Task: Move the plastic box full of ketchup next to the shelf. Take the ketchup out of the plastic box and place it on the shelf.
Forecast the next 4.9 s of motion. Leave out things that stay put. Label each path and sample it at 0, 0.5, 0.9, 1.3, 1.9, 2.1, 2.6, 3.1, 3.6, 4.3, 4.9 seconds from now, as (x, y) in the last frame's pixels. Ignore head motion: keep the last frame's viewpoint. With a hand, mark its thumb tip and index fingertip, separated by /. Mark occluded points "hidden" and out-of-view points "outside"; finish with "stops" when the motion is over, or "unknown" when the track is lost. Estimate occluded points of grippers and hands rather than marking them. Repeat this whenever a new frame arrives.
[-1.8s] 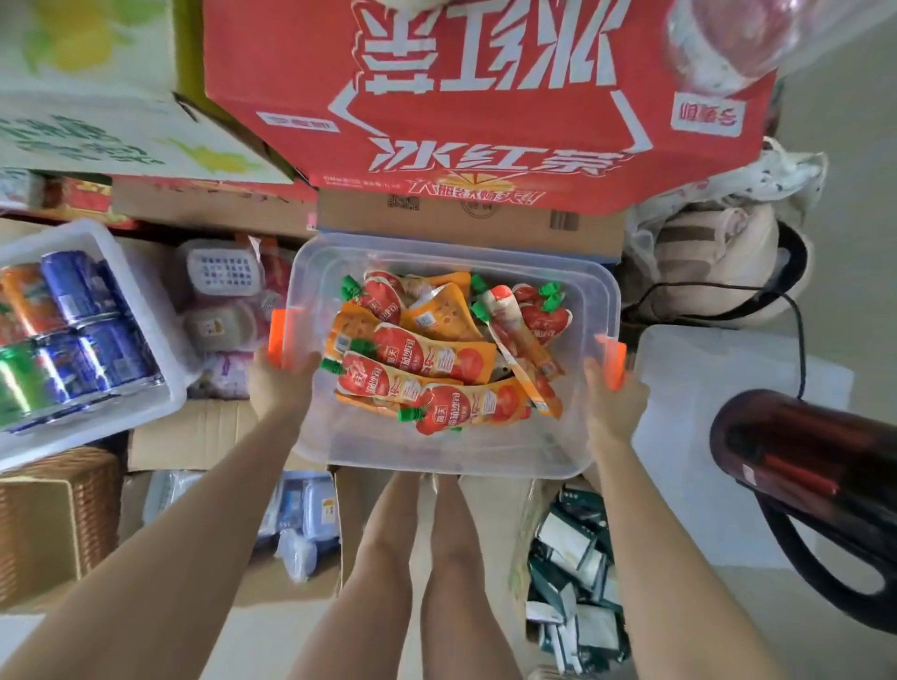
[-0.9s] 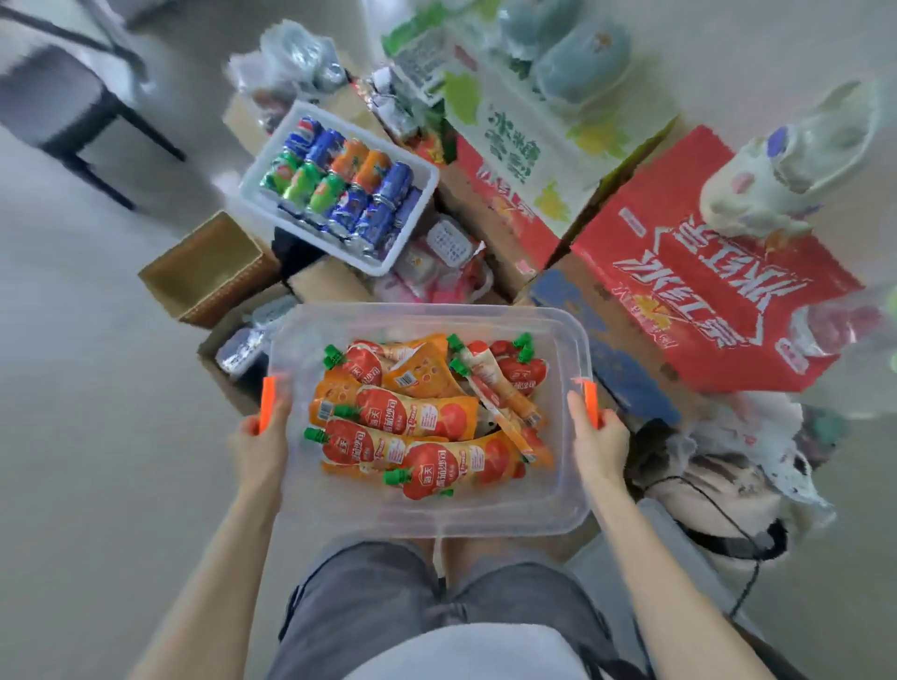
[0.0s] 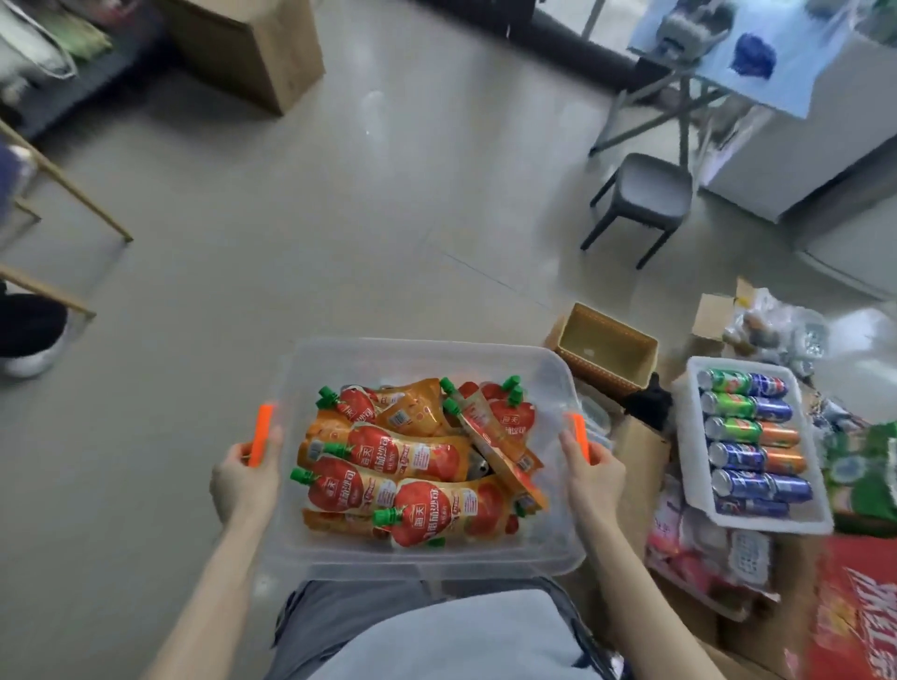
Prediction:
clear plastic box with orange latches: (423, 457) (307, 227) (223, 95) outside outside outside outside outside outside outside outside
left hand: (273, 422)/(271, 451) (170, 254)/(185, 288) (99, 136)/(116, 154) outside/(18, 15) outside outside outside outside outside outside outside
right hand: (561, 429)/(558, 461) (417, 177)/(423, 203) (319, 49)/(335, 78) outside outside outside outside outside outside outside outside

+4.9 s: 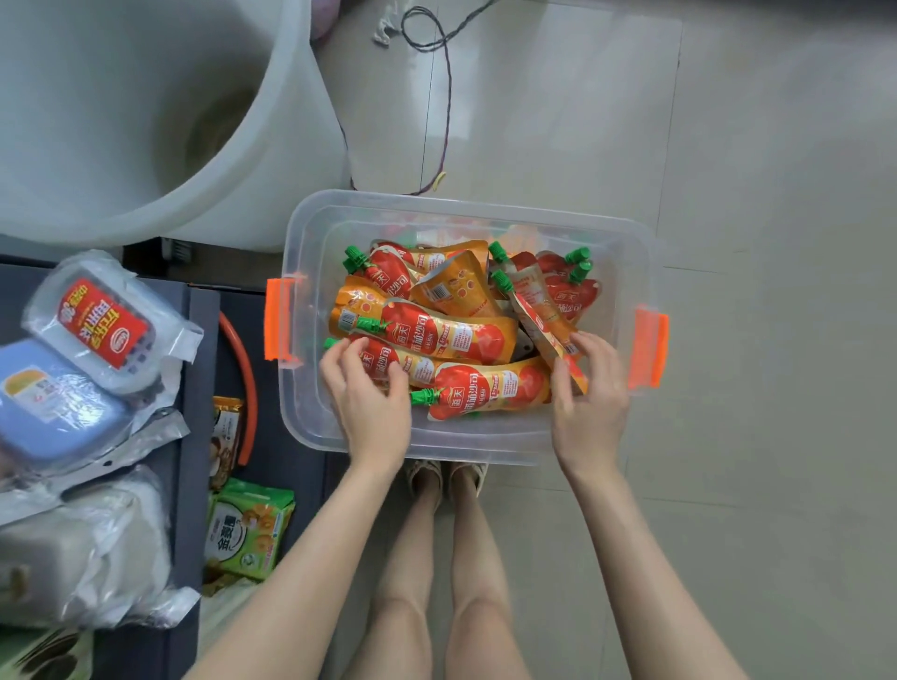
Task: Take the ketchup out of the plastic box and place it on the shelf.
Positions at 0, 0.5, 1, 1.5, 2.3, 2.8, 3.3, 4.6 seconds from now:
ketchup pouch with green cap: (446, 334) (447, 328) (458, 306) (444, 302) hidden hidden hidden hidden
ketchup pouch with green cap: (545, 332) (532, 322) (513, 310) (515, 355) hidden hidden hidden hidden
left hand: (395, 355)/(366, 337) (416, 315)/(340, 311) (451, 290)/(407, 275) (447, 305)/(439, 297) unknown
right hand: (562, 352)/(575, 332) (533, 337)/(544, 328) (502, 324)/(521, 323) (497, 346)/(512, 333) unknown

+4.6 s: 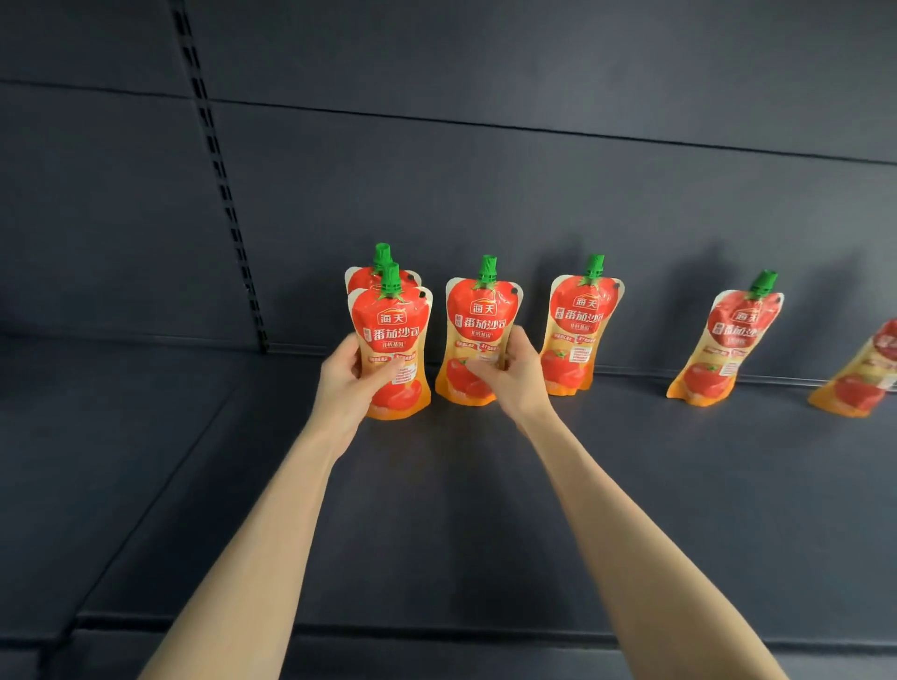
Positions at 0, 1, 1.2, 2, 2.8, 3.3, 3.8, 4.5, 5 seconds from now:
ketchup pouch with green cap: (391, 351) (384, 344) (385, 345) (443, 395) stops
ketchup pouch with green cap: (476, 341) (478, 335) (479, 335) (458, 302) stops
left hand: (405, 358)/(393, 331) (390, 361)/(371, 336) (391, 360)/(371, 336) (863, 572)/(876, 546) outside outside outside outside outside
right hand: (467, 358)/(484, 333) (473, 357)/(489, 337) (474, 359)/(493, 336) outside outside outside outside outside outside

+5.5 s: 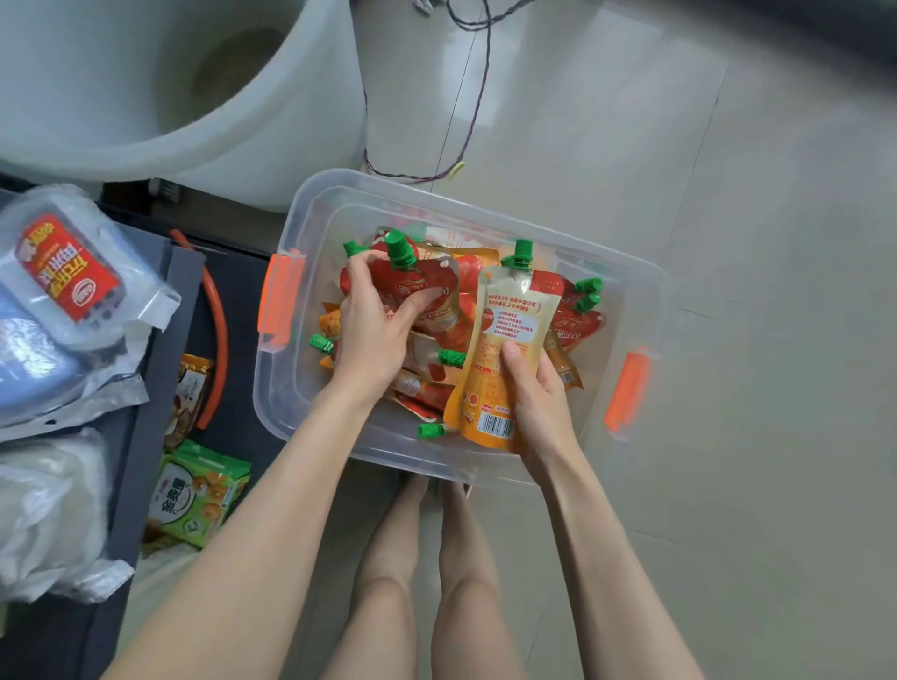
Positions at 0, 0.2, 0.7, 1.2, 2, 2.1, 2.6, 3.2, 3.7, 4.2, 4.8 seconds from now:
ketchup pouch with green cap: (505, 356) (515, 392) hidden hidden hidden hidden hidden hidden hidden hidden hidden
ketchup pouch with green cap: (419, 301) (406, 349) outside hidden hidden hidden hidden hidden hidden hidden hidden
left hand: (433, 286)/(392, 258) (423, 316)/(373, 266) unknown
right hand: (506, 337)/(494, 329) (567, 344)/(493, 364) outside unknown

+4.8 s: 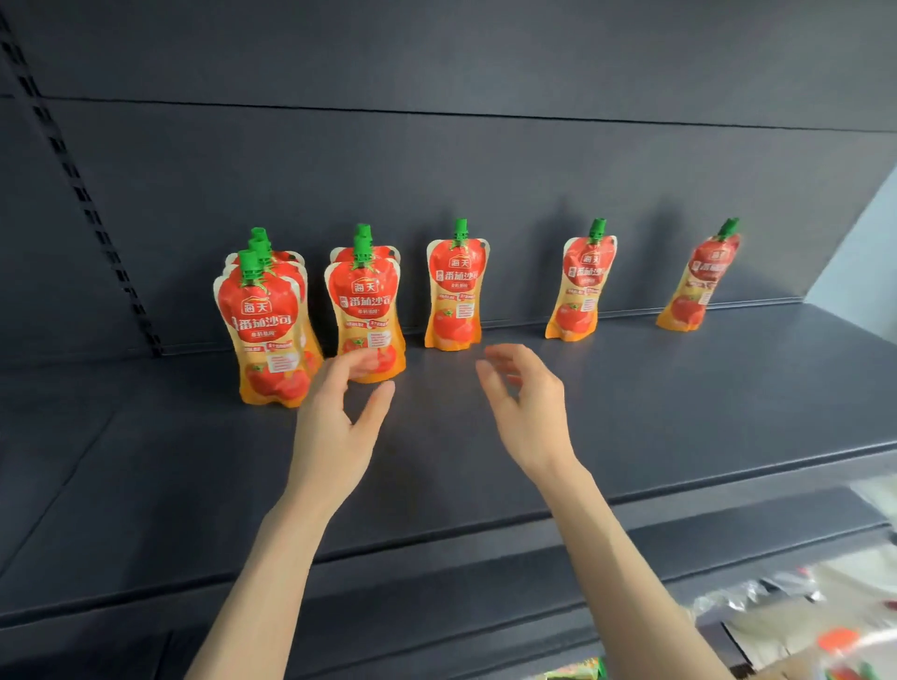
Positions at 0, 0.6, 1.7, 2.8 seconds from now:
left hand: (388, 382)/(380, 352) outside outside outside
right hand: (482, 363)/(481, 351) outside outside outside

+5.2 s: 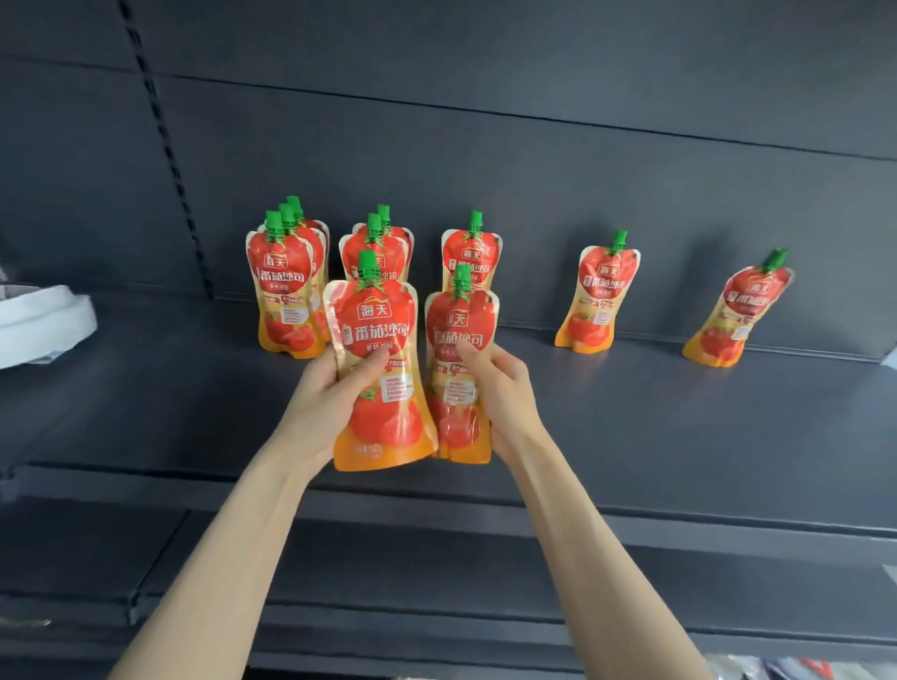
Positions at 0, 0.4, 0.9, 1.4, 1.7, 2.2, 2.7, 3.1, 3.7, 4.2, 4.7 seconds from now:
ketchup pouch with green cap: (378, 373) (297, 329) (269, 320) (253, 308) (260, 309) (265, 309) (253, 302) hidden hidden hidden hidden
ketchup pouch with green cap: (461, 374) (414, 323) (395, 321) (390, 315) (392, 314) (391, 313) (384, 313) (384, 313) hidden hidden hidden
left hand: (388, 347)/(388, 332) (309, 323)/(305, 306) (290, 341)/(280, 305) (272, 333)/(258, 314) (273, 338)/(258, 316) (274, 339)/(258, 311) (327, 365)/(326, 344) (650, 628)/(664, 612) outside outside outside
right hand: (460, 343)/(445, 348) (410, 302)/(408, 292) (368, 341)/(389, 318) (359, 344)/(387, 321) (358, 343)/(393, 320) (359, 346)/(395, 320) (422, 367)/(437, 351) (732, 679)/(731, 651) outside outside outside

